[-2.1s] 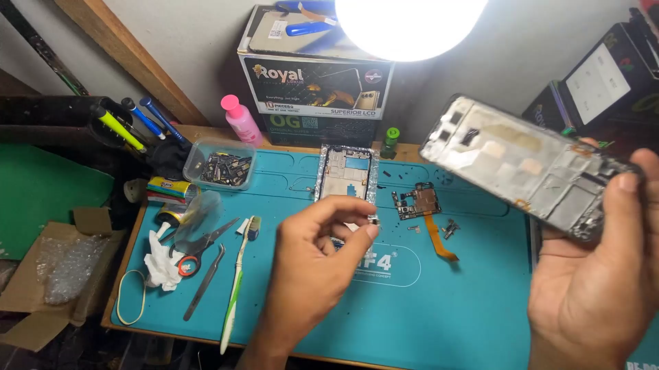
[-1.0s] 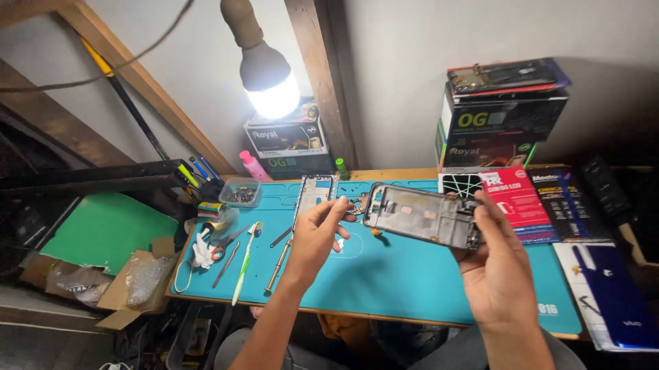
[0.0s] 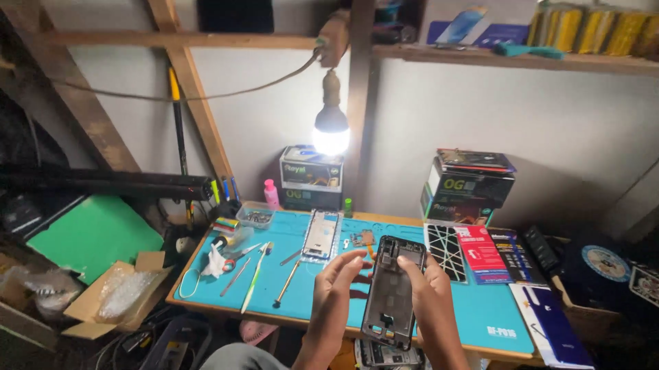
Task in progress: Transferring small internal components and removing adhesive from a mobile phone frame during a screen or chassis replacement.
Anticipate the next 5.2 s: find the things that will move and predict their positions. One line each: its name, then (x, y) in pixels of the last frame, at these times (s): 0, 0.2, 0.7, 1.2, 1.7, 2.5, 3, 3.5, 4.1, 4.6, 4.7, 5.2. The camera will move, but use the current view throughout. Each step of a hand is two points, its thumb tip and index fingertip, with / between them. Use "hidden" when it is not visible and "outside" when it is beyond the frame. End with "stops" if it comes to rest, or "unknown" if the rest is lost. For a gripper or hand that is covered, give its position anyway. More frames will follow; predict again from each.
old grey phone mid-frame: (393, 292) (363, 292) (352, 290) (384, 295) (401, 290) (404, 296) (401, 301) (399, 305) (400, 308) stops
left hand: (359, 259)/(373, 253) (338, 252)/(352, 252) (336, 258)/(339, 261) (371, 262)/(371, 262) (390, 267)/(389, 270) (389, 269)/(390, 274) (382, 267)/(385, 259) (383, 270)/(386, 264) (379, 267)/(382, 269) (378, 267)/(378, 273) (378, 268)/(378, 273) (378, 272)/(376, 279)
right hand: (401, 256)/(424, 248) (365, 258)/(362, 251) (351, 263)/(345, 262) (385, 265)/(375, 258) (400, 261)/(395, 258) (398, 270)/(398, 264) (391, 273)/(390, 265) (387, 279)/(387, 271) (386, 281)/(385, 272) (384, 284)/(381, 277) stops

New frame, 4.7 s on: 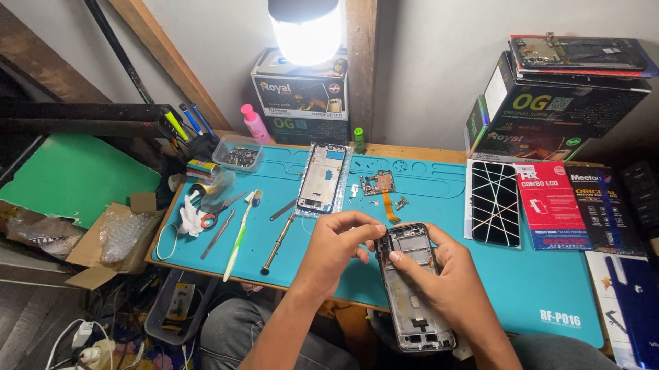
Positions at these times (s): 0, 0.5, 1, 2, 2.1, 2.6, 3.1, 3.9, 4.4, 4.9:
old grey phone mid-frame: (415, 288) (418, 290) (399, 301) (398, 301) (398, 300) (397, 299) (397, 298) (400, 292) stops
left hand: (384, 228)/(384, 235) (384, 231)/(381, 241) (358, 259)/(357, 269) (356, 265)/(361, 267) (357, 264)/(360, 267) (354, 257)/(357, 263) (350, 255)/(354, 259) (354, 260)/(355, 262) (359, 264)/(364, 259) (356, 257)/(361, 263)
right hand: (393, 253)/(389, 237) (392, 255)/(389, 240) (363, 276)/(360, 269) (362, 274)/(366, 274) (360, 276)/(369, 278) (356, 274)/(369, 278) (350, 272)/(364, 276) (368, 260)/(375, 262) (368, 274)/(373, 264) (374, 271)/(369, 253)

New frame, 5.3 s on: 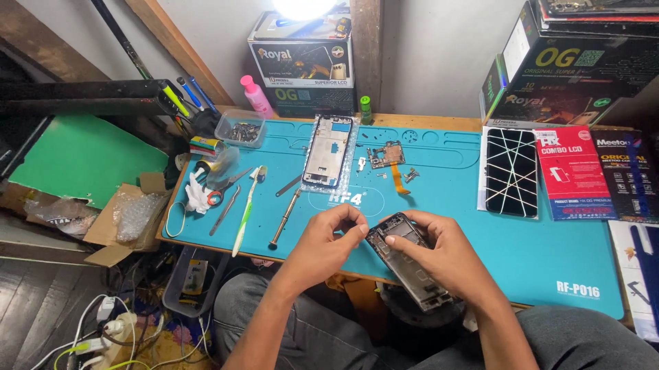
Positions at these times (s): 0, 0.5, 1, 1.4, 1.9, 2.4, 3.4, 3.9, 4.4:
small black flex component: hidden hidden hidden hidden hidden hidden (369, 213) (348, 205) (355, 217)
left hand: (363, 228)/(367, 233) (373, 235)/(375, 237) (377, 227)/(376, 236) (376, 229)/(377, 236) (376, 231)/(376, 240) (375, 230)/(377, 239) (363, 215)/(367, 221) (347, 216)/(351, 204) (353, 224)/(353, 214)
right hand: (386, 241)/(380, 226) (383, 249)/(386, 231) (382, 240)/(392, 237) (382, 244)/(384, 230) (382, 243)/(386, 230) (384, 244)/(388, 228) (393, 238)/(389, 212) (410, 220)/(408, 192) (416, 218)/(416, 190)

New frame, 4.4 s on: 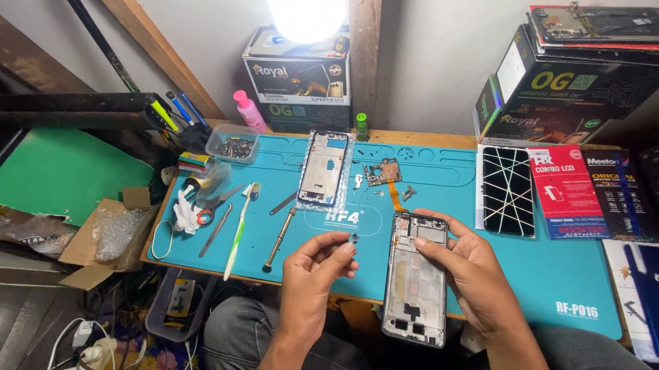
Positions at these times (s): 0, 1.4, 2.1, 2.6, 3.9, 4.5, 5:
old grey phone mid-frame: (416, 280) (546, 274) (537, 251) (566, 242) (448, 267) (484, 255) (484, 255)
new phone frame with blue patch: (323, 169) (323, 169) (323, 169) (323, 169) (326, 166) (327, 169) (434, 244)
small black flex component: (353, 239) (370, 258) (378, 252) (415, 254) hidden hidden (401, 241)
left hand: (352, 247)/(351, 236) (369, 257)/(371, 246) (374, 255)/(374, 247) (407, 251)/(408, 240) (340, 187)/(306, 154) (334, 191)/(294, 157) (398, 264)/(398, 242)
right hand: (417, 242)/(414, 211) (462, 222)/(465, 195) (498, 215)/(521, 186) (542, 211)/(562, 190) (429, 232)/(466, 195) (435, 223)/(463, 190) (437, 228)/(442, 192)

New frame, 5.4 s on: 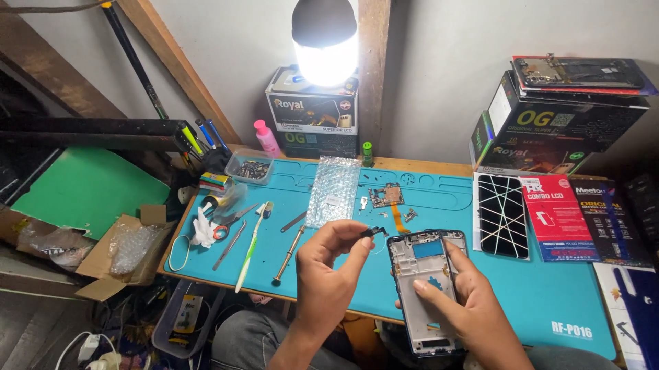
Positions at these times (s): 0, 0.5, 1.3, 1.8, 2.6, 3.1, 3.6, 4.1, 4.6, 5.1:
new phone frame with blue patch: (425, 292) (420, 294) (418, 297) (417, 298) (426, 303) (441, 302) (438, 302) (429, 311) (418, 300) (426, 296)
small black flex component: (374, 231) (380, 231) (382, 238) (381, 239) (391, 249) (405, 259) (395, 251) (391, 243) (419, 274) (422, 278)
left hand: (370, 240)/(370, 232) (373, 235)/(376, 227) (375, 238)/(385, 231) (376, 237)/(385, 232) (384, 247)/(394, 240) (397, 258)/(406, 254) (389, 250)/(396, 244) (385, 253)/(383, 248) (406, 279)/(416, 278) (424, 282)/(427, 268)
right hand: (416, 281)/(424, 236) (413, 283)/(430, 238) (411, 286)/(425, 237) (410, 286)/(426, 239) (413, 272)/(409, 256) (416, 266)/(419, 276) (422, 266)/(419, 267) (421, 274)/(427, 250) (436, 272)/(415, 274) (429, 279)/(418, 273)

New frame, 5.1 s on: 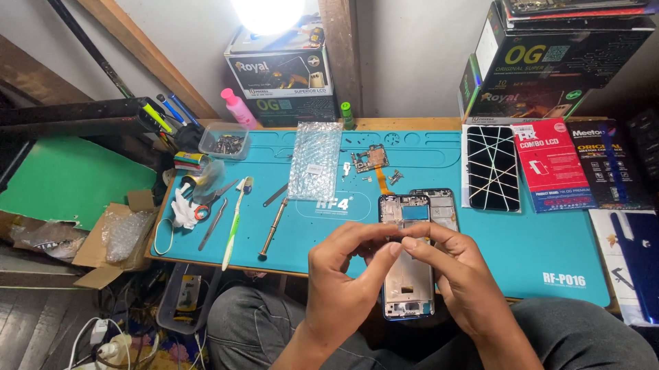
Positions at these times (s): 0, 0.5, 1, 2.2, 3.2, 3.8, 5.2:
new phone frame with blue patch: (407, 258) (406, 261) (406, 260) (402, 264) (417, 274) stops
small black flex component: (399, 241) (391, 241) (393, 241) (360, 213) (376, 233) stops
left hand: (398, 245)/(401, 230) (376, 238)/(391, 232) (391, 249)/(390, 233) (353, 213)/(354, 209) (372, 233)/(376, 226) (375, 231)/(379, 236) (375, 231)/(387, 233)
right hand: (409, 241)/(399, 236) (408, 240)/(398, 243) (407, 240)/(398, 244) (389, 249)/(394, 188) (385, 243)/(400, 220) (385, 243)/(398, 222) (385, 244)/(398, 226)

